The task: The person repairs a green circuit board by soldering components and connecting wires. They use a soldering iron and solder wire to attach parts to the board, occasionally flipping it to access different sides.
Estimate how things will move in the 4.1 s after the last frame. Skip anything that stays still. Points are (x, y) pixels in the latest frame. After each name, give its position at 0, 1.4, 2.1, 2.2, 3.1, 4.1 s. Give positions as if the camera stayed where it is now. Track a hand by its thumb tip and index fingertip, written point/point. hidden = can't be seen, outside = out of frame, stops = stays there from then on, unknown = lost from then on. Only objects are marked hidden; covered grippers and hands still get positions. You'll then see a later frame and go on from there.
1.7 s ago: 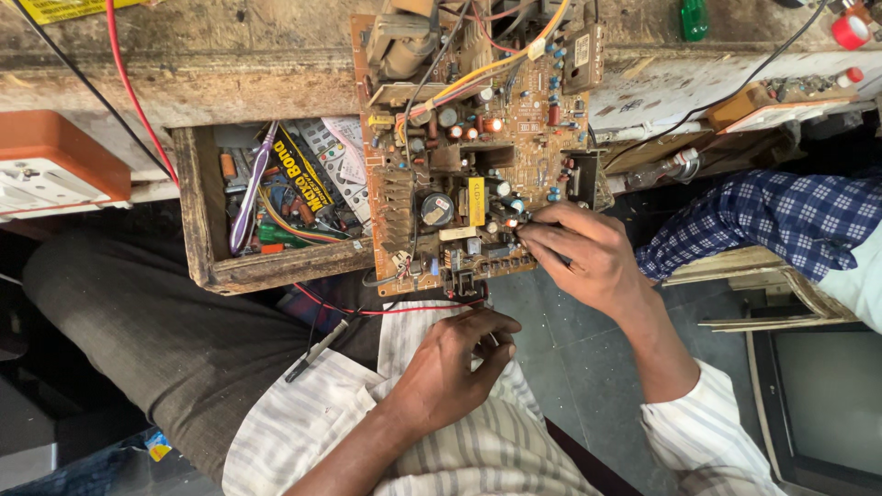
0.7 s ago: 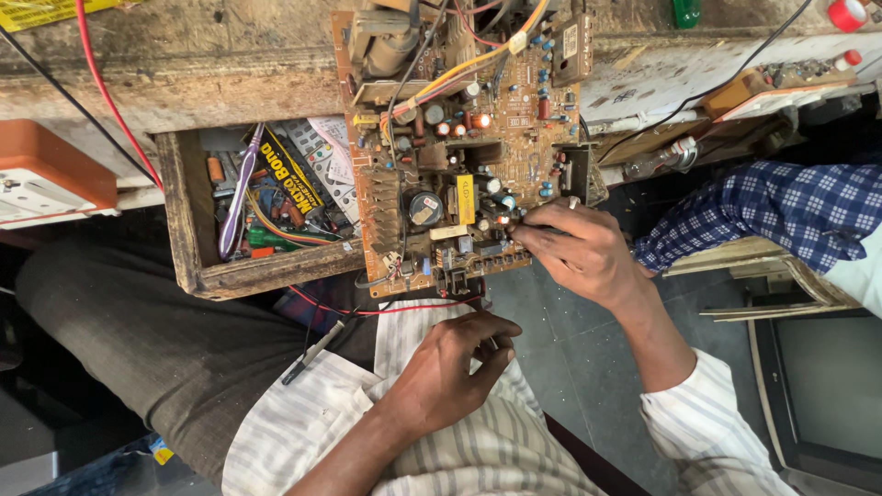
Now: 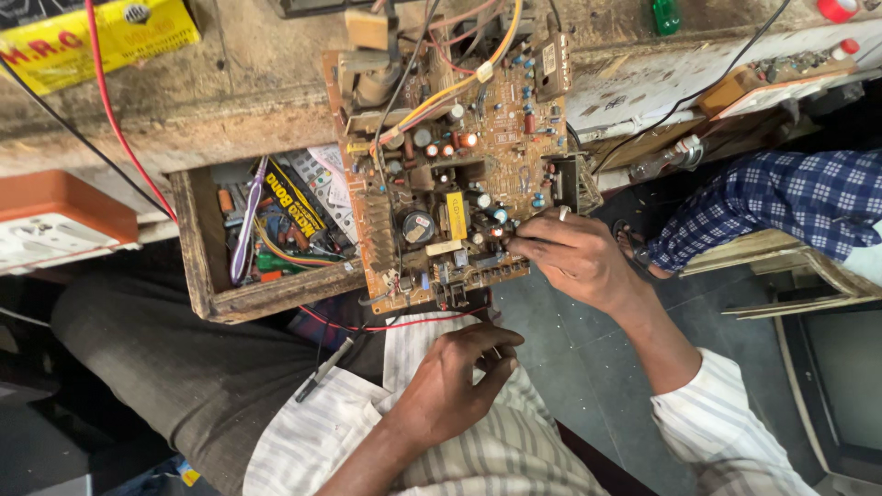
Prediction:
green circuit board: (452, 163) (478, 210) (412, 99) (415, 108) (416, 113) (416, 121)
left hand: (511, 363)/(516, 341) (591, 356)/(572, 273) (213, 188)/(240, 130) (222, 166)/(255, 129) (344, 312)/(299, 300) (341, 243)/(313, 178)
right hand: (525, 251)/(509, 243) (576, 245)/(551, 226) (604, 156)/(538, 93) (601, 150)/(538, 75) (553, 179)/(569, 100) (529, 206)/(541, 164)

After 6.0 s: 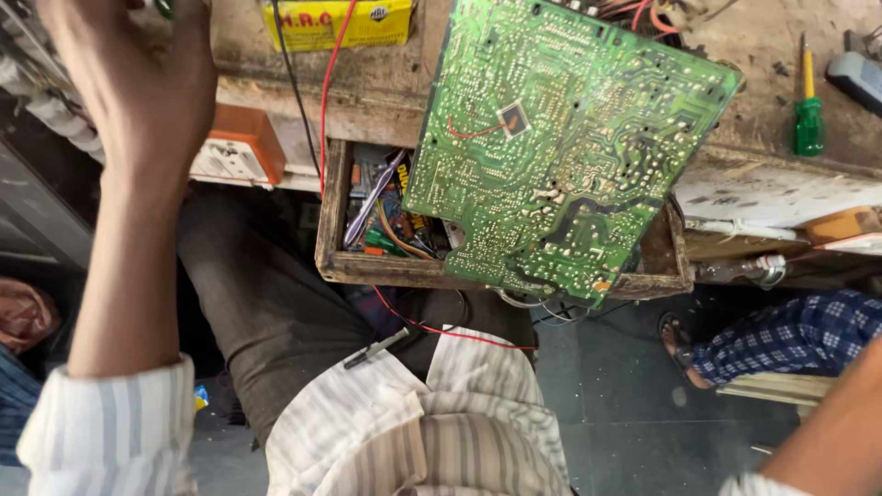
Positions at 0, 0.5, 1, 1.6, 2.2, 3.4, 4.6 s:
green circuit board: (562, 152) (562, 152) (562, 152) (555, 134) stops
yellow and red soldering iron: hidden (578, 321) (593, 297) (642, 293) (633, 282) stops
green solder wire spool: (164, 7) (492, 358) (465, 322) (435, 254) (441, 258) stops
left hand: (185, 24)/outside (508, 371)/(516, 354) (489, 328)/(483, 315) (456, 256)/(455, 248) stops

